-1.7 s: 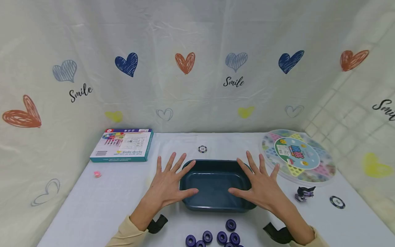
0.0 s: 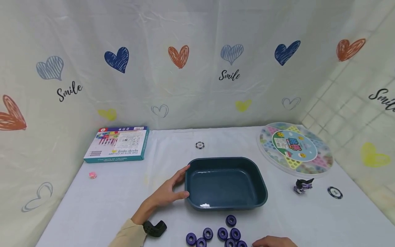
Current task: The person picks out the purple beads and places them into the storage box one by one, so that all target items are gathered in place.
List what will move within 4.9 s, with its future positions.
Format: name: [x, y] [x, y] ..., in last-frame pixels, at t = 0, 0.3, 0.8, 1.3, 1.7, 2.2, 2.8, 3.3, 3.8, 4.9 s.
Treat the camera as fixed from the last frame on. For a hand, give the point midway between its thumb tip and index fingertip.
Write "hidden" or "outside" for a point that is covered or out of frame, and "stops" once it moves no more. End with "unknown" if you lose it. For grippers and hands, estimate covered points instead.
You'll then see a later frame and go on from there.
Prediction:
purple ring bead: hidden [268, 243] [282, 235] [270, 192] [226, 175] [205, 174] [200, 171] stops
purple ring bead: [231, 220] [231, 220] [231, 220] [231, 220] [231, 220] [231, 220] [231, 220] [231, 220] hidden [269, 235]
right hand: outside outside [285, 237] [271, 193] [229, 178] [208, 177] [203, 172] [210, 181] [226, 226] [272, 238]

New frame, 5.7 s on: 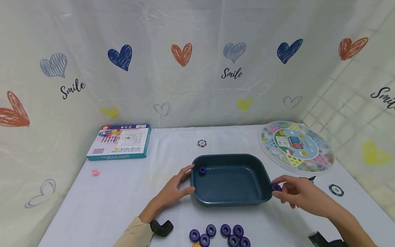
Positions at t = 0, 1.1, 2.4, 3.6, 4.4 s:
purple ring bead: [276, 188] [212, 177] [200, 176] stops
purple ring bead: [238, 231] [238, 231] [238, 231] [239, 231] [260, 233]
right hand: [278, 191] [216, 180] [212, 177] [241, 237] [263, 237]

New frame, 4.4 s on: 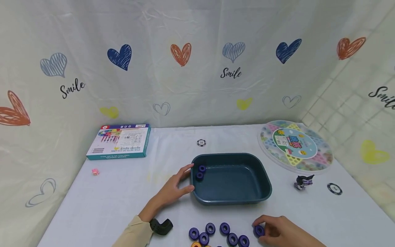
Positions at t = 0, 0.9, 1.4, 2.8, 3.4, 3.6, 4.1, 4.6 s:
purple ring bead: [259, 231] [260, 212] [230, 182] [201, 183] stops
right hand: [262, 235] [265, 215] [233, 186] [210, 186] [214, 184] [219, 198] [245, 243] [247, 244]

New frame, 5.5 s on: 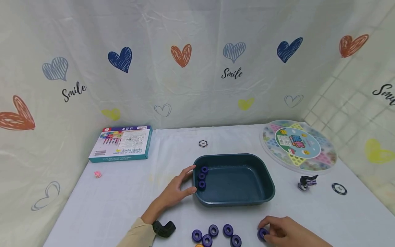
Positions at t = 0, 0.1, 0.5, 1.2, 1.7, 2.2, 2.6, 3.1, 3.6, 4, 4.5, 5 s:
purple ring bead: [263, 235] [264, 235] [264, 232] [246, 198] [226, 183] [215, 189] [208, 191] [203, 193] stops
purple ring bead: [236, 241] [236, 241] [236, 241] [236, 241] [236, 241] [236, 241] [236, 241] [236, 241] [236, 241] [236, 241] [235, 239] [244, 237]
right hand: [267, 236] [268, 237] [268, 234] [250, 201] [231, 188] [220, 191] [216, 193] [215, 194] [216, 188] [227, 225] [241, 244] [247, 243]

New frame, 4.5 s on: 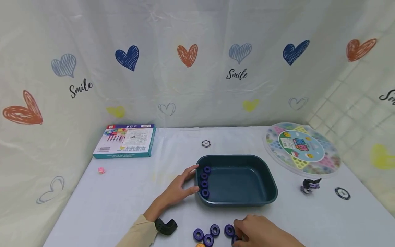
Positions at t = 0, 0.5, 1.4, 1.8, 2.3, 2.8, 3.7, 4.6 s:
purple ring bead: [237, 240] [246, 239] [263, 245] [262, 229] [243, 186] [226, 171] [214, 169] [214, 170]
right hand: [243, 245] [249, 244] outside [269, 231] [249, 189] [231, 173] [220, 171] [226, 185]

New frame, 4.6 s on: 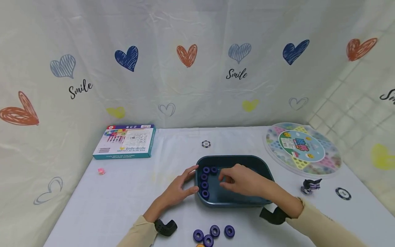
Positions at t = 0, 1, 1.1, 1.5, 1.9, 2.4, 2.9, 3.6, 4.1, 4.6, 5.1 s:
purple ring bead: [229, 231] [235, 234] [237, 235] [244, 236] [247, 230] [241, 202] [226, 175] [217, 178] [214, 179] [213, 177] [212, 177]
right hand: [225, 185] [237, 240] [240, 240] [249, 240] [252, 234] [246, 205] [230, 179] [222, 181] stops

